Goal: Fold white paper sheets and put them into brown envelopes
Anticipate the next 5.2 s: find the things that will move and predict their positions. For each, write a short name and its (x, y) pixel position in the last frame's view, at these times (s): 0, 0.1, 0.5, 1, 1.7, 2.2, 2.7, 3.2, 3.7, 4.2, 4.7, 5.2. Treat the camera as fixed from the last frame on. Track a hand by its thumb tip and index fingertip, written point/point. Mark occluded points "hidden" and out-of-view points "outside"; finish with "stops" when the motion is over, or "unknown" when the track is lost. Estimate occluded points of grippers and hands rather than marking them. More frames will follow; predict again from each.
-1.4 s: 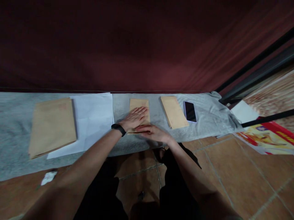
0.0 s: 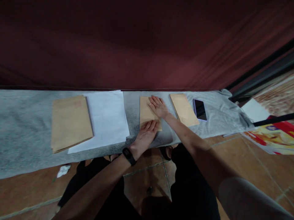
brown envelope: (150, 112) (150, 112) (150, 112) (150, 112) (150, 112) (150, 112) (150, 112) (150, 113) (155, 104) (154, 112) (152, 115) (152, 114)
left hand: (152, 131)/(158, 126) (153, 133)/(160, 129) (154, 137)/(160, 132) (155, 138)/(157, 136) (149, 140)/(157, 136) (143, 137)/(149, 132) (144, 134)/(146, 132) (145, 128)/(140, 116) (155, 126)/(155, 117) (153, 127)/(151, 121) unknown
right hand: (150, 104)/(149, 99) (149, 106)/(149, 99) (147, 116)/(144, 109) (147, 126)/(143, 119) (150, 139)/(150, 125) (156, 141)/(156, 128) (152, 144)/(153, 130) (152, 139)/(153, 129) (158, 126)/(156, 120) (155, 131)/(151, 135) (151, 111)/(151, 103) (145, 107)/(144, 100)

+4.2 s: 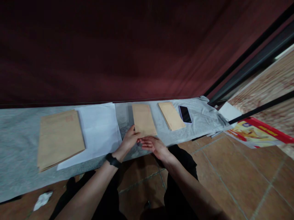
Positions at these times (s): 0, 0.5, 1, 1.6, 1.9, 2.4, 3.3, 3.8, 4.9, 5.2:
right hand: (146, 136)/(143, 141) (142, 119)/(141, 113) (137, 117)/(135, 110) (139, 134)/(135, 128) (141, 146)/(137, 136) (152, 122)/(147, 119) (149, 130)/(147, 121) (149, 149)/(147, 137) (152, 145)/(149, 137) (152, 143)/(150, 136)

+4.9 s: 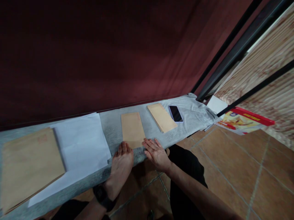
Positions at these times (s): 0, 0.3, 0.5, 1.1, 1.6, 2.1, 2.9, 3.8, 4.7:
stack of brown envelopes: (162, 117) (162, 117) (162, 117) (162, 117) (162, 117) (161, 116) (161, 115) (163, 115) (164, 111)
left hand: (128, 152)/(129, 146) (125, 152)/(131, 149) (127, 152)/(132, 150) (134, 143)/(132, 134) (137, 146)/(138, 137) (137, 146)/(138, 137) (134, 141)/(133, 134) (162, 126)/(162, 127) (163, 124)/(161, 121)
right hand: (145, 153)/(141, 144) (144, 150)/(141, 143) (142, 149)/(140, 141) (149, 141)/(142, 136) (172, 134)/(168, 136) (170, 132)/(166, 132) (171, 124)/(169, 119) (174, 121)/(171, 119) (178, 117)/(175, 115)

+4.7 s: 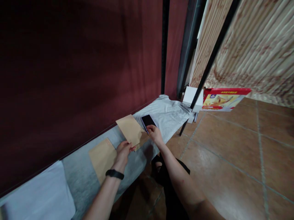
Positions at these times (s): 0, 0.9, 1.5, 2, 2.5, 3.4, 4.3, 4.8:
brown envelope: (105, 159) (105, 159) (105, 159) (105, 159) (105, 159) (106, 162) (91, 158) (100, 147)
stack of brown envelopes: (131, 130) (132, 132) (132, 132) (131, 132) (133, 133) (129, 137) stops
right hand: (149, 130)/(145, 128) (141, 137)/(140, 134) (141, 135)/(139, 134) (140, 136)/(138, 133) (145, 130)/(142, 128) (120, 166)/(121, 162) (104, 169)/(110, 165) (117, 150)/(123, 150)

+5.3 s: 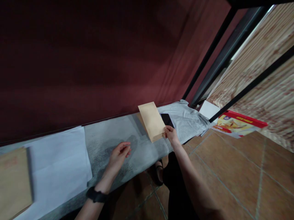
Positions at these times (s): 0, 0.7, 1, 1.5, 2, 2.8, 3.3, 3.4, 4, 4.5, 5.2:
brown envelope: (152, 120) (151, 125) stops
white paper sheet: (54, 172) (54, 172) (54, 172) (54, 172) (51, 173) (83, 164) (124, 146) (124, 147) (120, 148) stops
left hand: (132, 146)/(130, 145) (129, 148)/(129, 147) (115, 153)/(117, 146) (84, 175)/(78, 172) (68, 178)/(70, 178) (105, 162)/(109, 161) (124, 154)/(125, 150) (116, 154)/(116, 147) (123, 154)/(123, 143) (116, 153)/(112, 143) (121, 141)/(120, 134)
right hand: (162, 126)/(162, 129) (164, 132)/(164, 131) (162, 132)/(163, 131) (143, 142)/(140, 140) (131, 149)/(127, 149) (122, 148)/(120, 148) (138, 142)/(136, 139) (139, 142)/(137, 137) (129, 147)/(126, 141) (123, 147)/(123, 139) (120, 141)/(118, 132)

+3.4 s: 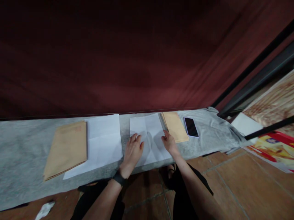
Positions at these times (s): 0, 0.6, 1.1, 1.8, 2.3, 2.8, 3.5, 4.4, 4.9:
left hand: (143, 143)/(143, 137) (147, 144)/(148, 135) (141, 142)/(139, 133) (147, 133)/(146, 126) (143, 124)/(141, 120) (139, 124)/(136, 118) (142, 133)/(140, 125) (139, 143)/(137, 133) (146, 153)/(148, 141)
right hand: (162, 138)/(160, 133) (153, 140)/(151, 134) (148, 138)/(148, 132) (145, 133)/(144, 125) (144, 126)/(144, 120) (148, 123)/(149, 117) (147, 133)/(147, 125) (155, 140)/(155, 130) (147, 152)/(146, 139)

